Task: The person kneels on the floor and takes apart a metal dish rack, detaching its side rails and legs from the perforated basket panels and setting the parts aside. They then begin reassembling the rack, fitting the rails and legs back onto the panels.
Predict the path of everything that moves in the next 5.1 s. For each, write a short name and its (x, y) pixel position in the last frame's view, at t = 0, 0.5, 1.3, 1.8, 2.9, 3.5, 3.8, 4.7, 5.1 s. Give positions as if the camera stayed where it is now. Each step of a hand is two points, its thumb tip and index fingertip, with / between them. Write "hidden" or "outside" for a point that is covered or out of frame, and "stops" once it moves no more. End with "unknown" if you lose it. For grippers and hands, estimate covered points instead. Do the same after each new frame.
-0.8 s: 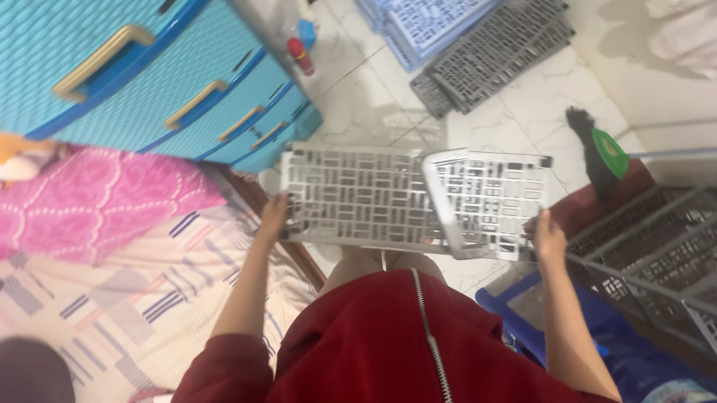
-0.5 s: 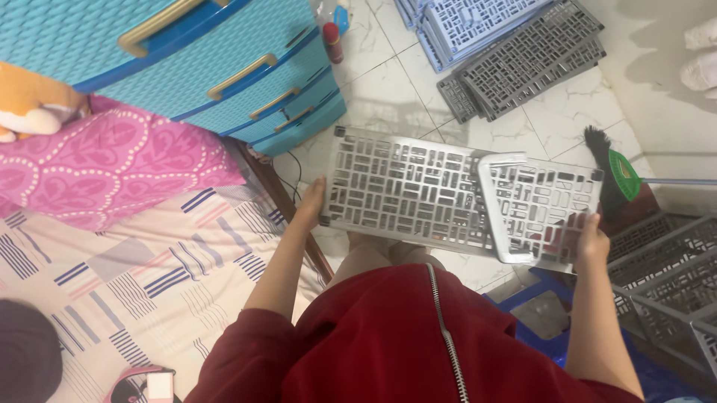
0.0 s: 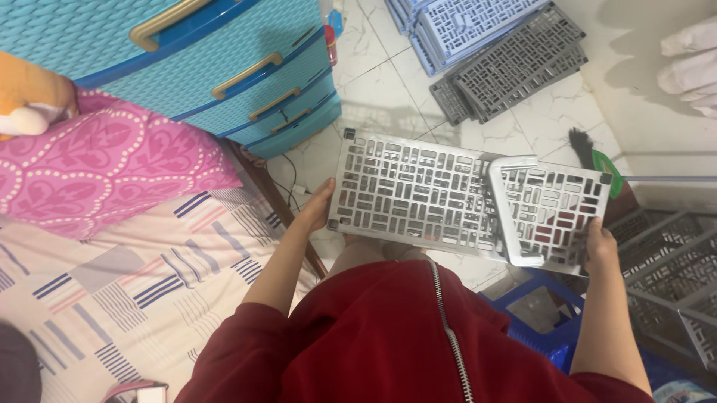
light grey perforated panel with U-shaped handles: (468, 201) (455, 205) (453, 203) (460, 207) (455, 238) (472, 209) (419, 175) (319, 135) (339, 142)
grey tiered rack with dark legs: hidden hidden hidden hidden (462, 240) (462, 240) (462, 240) (441, 224) (493, 237)
left hand: (335, 176)/(348, 176) (348, 139)/(348, 142) (355, 132)/(356, 141) (354, 140)/(350, 148) (364, 140)/(362, 137) (352, 127)/(342, 131) (294, 142)/(296, 140) (207, 212)/(217, 200) (245, 216)/(254, 205)
right hand: (597, 210)/(586, 221) (574, 215)/(555, 229) (576, 218)/(558, 229) (585, 222)/(571, 232) (576, 285)/(569, 299) (613, 226)/(600, 237) (575, 164)/(567, 171) (350, 228)/(342, 223) (411, 265)/(404, 255)

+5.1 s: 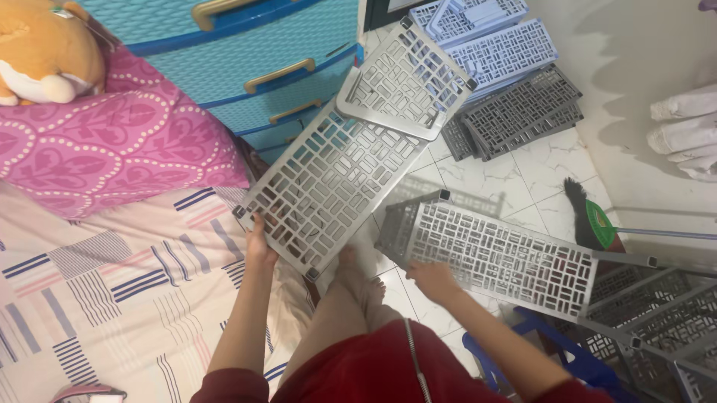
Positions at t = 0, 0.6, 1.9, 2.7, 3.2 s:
light grey perforated panel with U-shaped handles: (356, 151) (386, 158) (376, 163) (368, 167) (368, 167)
grey tiered rack with dark legs: (499, 260) (493, 259) (493, 259) (456, 262) (425, 285)
left hand: (255, 208)/(264, 201) (289, 190)/(293, 188) (333, 179)/(327, 182) (439, 202)/(449, 189) (389, 224)/(398, 215)
right hand: (412, 283)/(407, 272) (363, 221)/(367, 222) (353, 184)/(355, 188) (410, 287)/(424, 289) (404, 308)/(415, 310)

